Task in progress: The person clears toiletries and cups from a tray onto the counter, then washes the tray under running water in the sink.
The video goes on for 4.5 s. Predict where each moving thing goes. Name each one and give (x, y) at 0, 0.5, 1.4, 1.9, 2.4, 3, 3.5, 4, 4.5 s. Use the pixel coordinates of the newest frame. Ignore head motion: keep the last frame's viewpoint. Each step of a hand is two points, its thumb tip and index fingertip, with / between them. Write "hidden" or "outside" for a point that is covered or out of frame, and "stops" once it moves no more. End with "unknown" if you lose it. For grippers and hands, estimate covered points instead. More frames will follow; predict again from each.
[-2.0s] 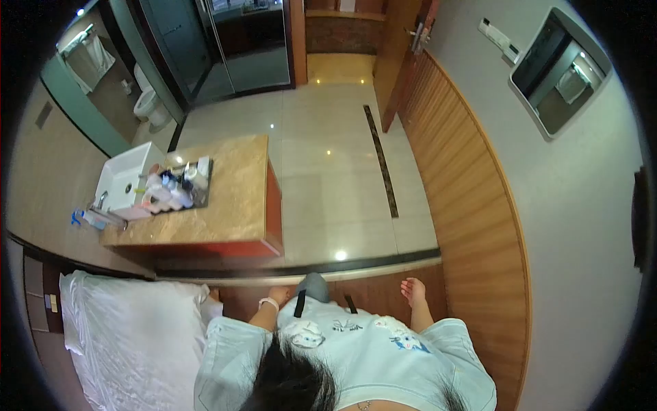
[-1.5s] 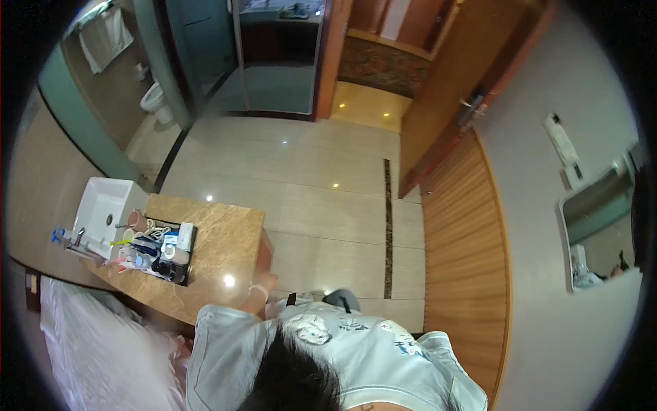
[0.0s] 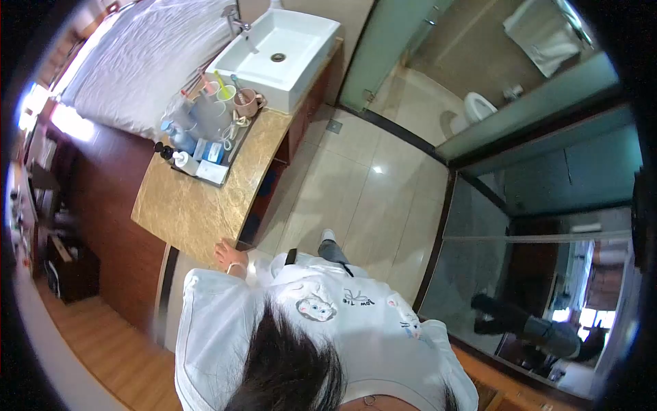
left hand: (241, 254)/(221, 240) (275, 249)/(276, 252) (222, 188)/(213, 196) (224, 161)/(205, 175) (221, 159)/(201, 174) (222, 160)/(206, 178) (222, 159)/(204, 175) (224, 157)/(196, 174) (221, 165)/(196, 171)
right hand: (382, 297)/(380, 300) (393, 194)/(392, 198) outside outside (240, 54)/(231, 59) (253, 93)/(251, 98) (253, 97)/(252, 102) (246, 96)/(245, 102) (243, 103)/(243, 110)

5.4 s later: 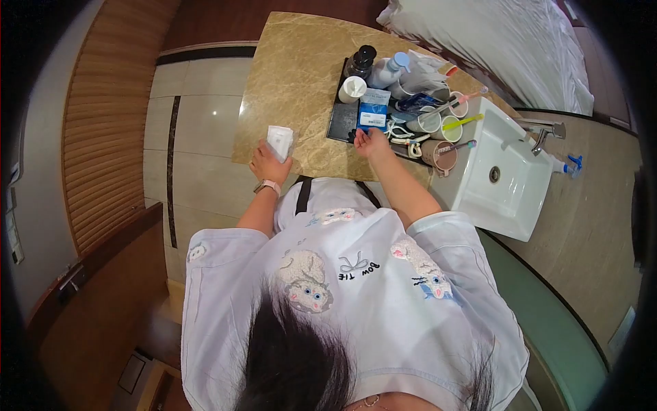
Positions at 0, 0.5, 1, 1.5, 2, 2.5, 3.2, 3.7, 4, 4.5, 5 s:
white flat packet: (279, 142) (277, 137) (258, 124) stops
blue and white packet: (374, 110) (375, 111) (357, 135) (289, 127) stops
white looped hair clip: (398, 132) (398, 132) (398, 132) (398, 132) (398, 132) (390, 133) (389, 135) (314, 142) (265, 98) (275, 88) (278, 86)
cream hair clip: (413, 145) (413, 145) (413, 145) (413, 145) (413, 145) (421, 138) (379, 137) (339, 138) (310, 139) (311, 134) (316, 141)
left hand: (287, 160)/(261, 139) (289, 154)/(262, 132) (270, 139)/(244, 120) (279, 162)/(266, 136) (294, 167)/(292, 137) (295, 171)/(293, 141) (292, 139)/(269, 117) (319, 146)/(316, 137) (269, 106)/(259, 96) (274, 95)/(272, 82) (273, 92)/(268, 80)
right hand: (369, 128)/(362, 129) (366, 126)/(361, 127) (352, 158)/(355, 163) (283, 146)/(284, 148) (366, 150)/(371, 144) (400, 145)/(400, 138) (403, 147)/(402, 142) (334, 153)/(331, 148) (314, 147)/(314, 144) (305, 158)/(306, 157) (330, 146)/(330, 129)

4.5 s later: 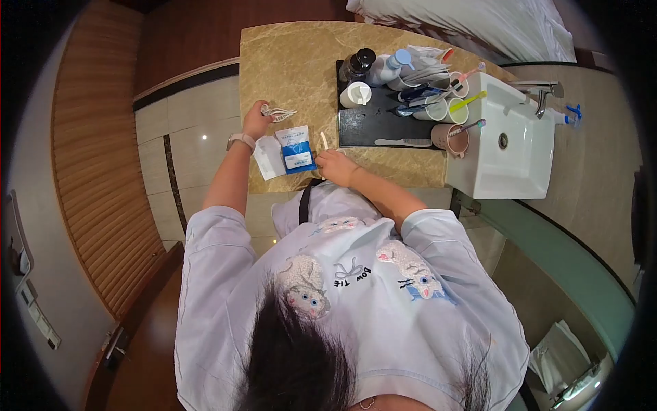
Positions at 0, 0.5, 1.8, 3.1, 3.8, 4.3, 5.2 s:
translucent comb: (402, 142) (402, 142) (402, 147) (387, 175) stops
white pump bottle: (356, 95) (356, 95) (356, 95) (313, 98) (333, 112) stops
dark bottle with black cap: (358, 65) (358, 65) (358, 65) (358, 65) (358, 65) (348, 60) (250, 50)
left hand: (274, 117)/(267, 104) (273, 115)/(262, 103) (329, 167)/(322, 151) (327, 103)/(306, 93) (356, 92)/(327, 66) (356, 46)/(338, 38) (248, 37)/(228, 36)
right hand: (325, 175)/(325, 173) (349, 159)/(345, 143) (417, 151)/(414, 148) (413, 180)/(418, 171) (416, 183)/(423, 175) (423, 192)/(432, 187) (418, 190)/(427, 187)

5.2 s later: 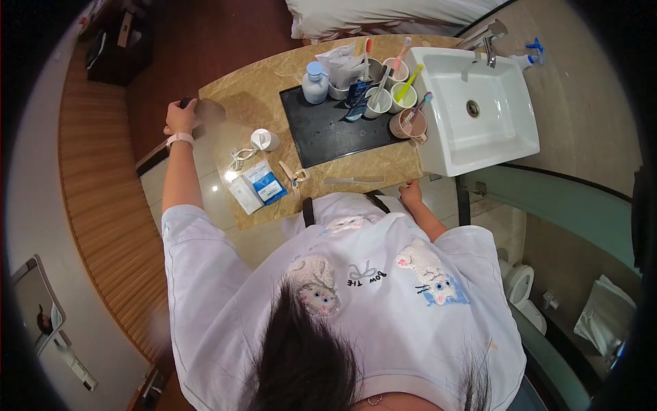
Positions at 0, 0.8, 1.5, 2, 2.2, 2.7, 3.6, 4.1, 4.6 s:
dark bottle with black cap: (202, 109) (199, 95) stops
light blue pump bottle: (315, 83) (316, 83) (259, 101) (222, 117) stops
cup of white sachets: (340, 69) (340, 69) (340, 69) (340, 69) (340, 69) (340, 69) (333, 72) (306, 65) (252, 73)
left hand: (194, 100)/(180, 103) (311, 78)/(315, 62) (248, 91)/(238, 81) (210, 109)/(199, 104) (214, 112)/(203, 101) (322, 103)/(311, 79) (338, 98)/(333, 80) (321, 84)/(309, 70) (272, 86)/(252, 79)
right hand: (400, 187)/(408, 182) (390, 191)/(397, 187) (393, 192)/(399, 188) (393, 192)/(398, 188) (393, 189)/(398, 185) (397, 186)/(398, 186) (413, 200)/(414, 201) stops

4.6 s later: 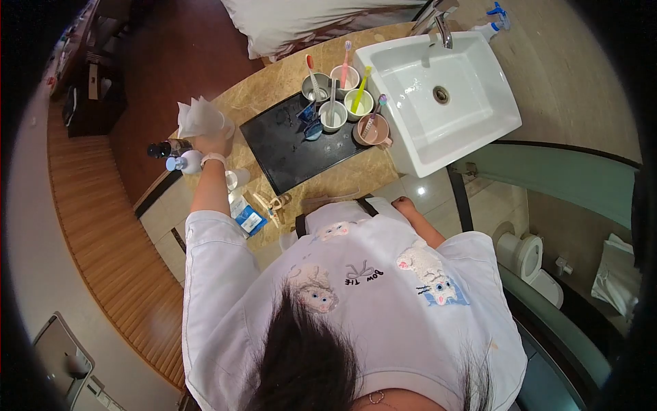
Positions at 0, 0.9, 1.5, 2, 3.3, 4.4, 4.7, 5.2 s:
dark blue toothpaste tube: (309, 113) (309, 113) (304, 118) (301, 143) (345, 178) (339, 185) stops
gray-blue tube: (313, 130) (313, 130) (312, 133) (308, 151) (309, 190) stops
pink mug with toothbrush: (372, 129) (372, 129) (372, 129) (372, 129) (372, 129) (370, 129) (369, 129) (379, 151)
left hand: (227, 126)/(208, 123) (305, 142)/(285, 114) (313, 129)/(301, 108) (305, 149)/(302, 136) (307, 197)/(308, 188) (312, 203)/(308, 189) (314, 204)/(304, 187) (290, 184)/(284, 176)
right hand: (391, 203)/(394, 203) (389, 197)/(391, 199) (393, 199)/(395, 200) (389, 188)/(389, 188) (343, 185)/(340, 176) (366, 158)/(367, 140) (372, 150)/(376, 139) (383, 170)/(384, 168)

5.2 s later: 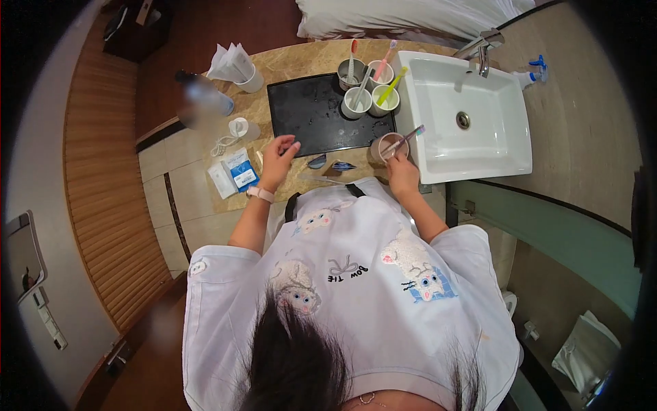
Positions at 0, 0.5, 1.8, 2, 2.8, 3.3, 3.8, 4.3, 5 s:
pink mug with toothbrush: (390, 148) (393, 163) stops
white cup with gray toothbrush: (356, 102) (356, 102) (249, 100) (245, 104) (239, 106) stops
white cup with green toothbrush: (385, 99) (385, 99) (383, 98) (383, 100) (376, 104) (294, 122) (251, 159) stops
left hand: (298, 146)/(295, 137) (348, 107)/(336, 109) (253, 105)/(233, 80) (250, 107)/(229, 95) (240, 140)/(233, 138) (269, 184)/(261, 169) (272, 192)/(262, 174) (271, 190)/(262, 172) (258, 186)/(249, 170)
right hand: (389, 165)/(391, 164) (391, 179)/(393, 177) (381, 121)/(399, 101) (377, 115)/(400, 102) (366, 109)/(393, 97) (305, 133)/(291, 101) (265, 162)/(239, 150) (267, 143)/(251, 132) (341, 83)/(355, 62)

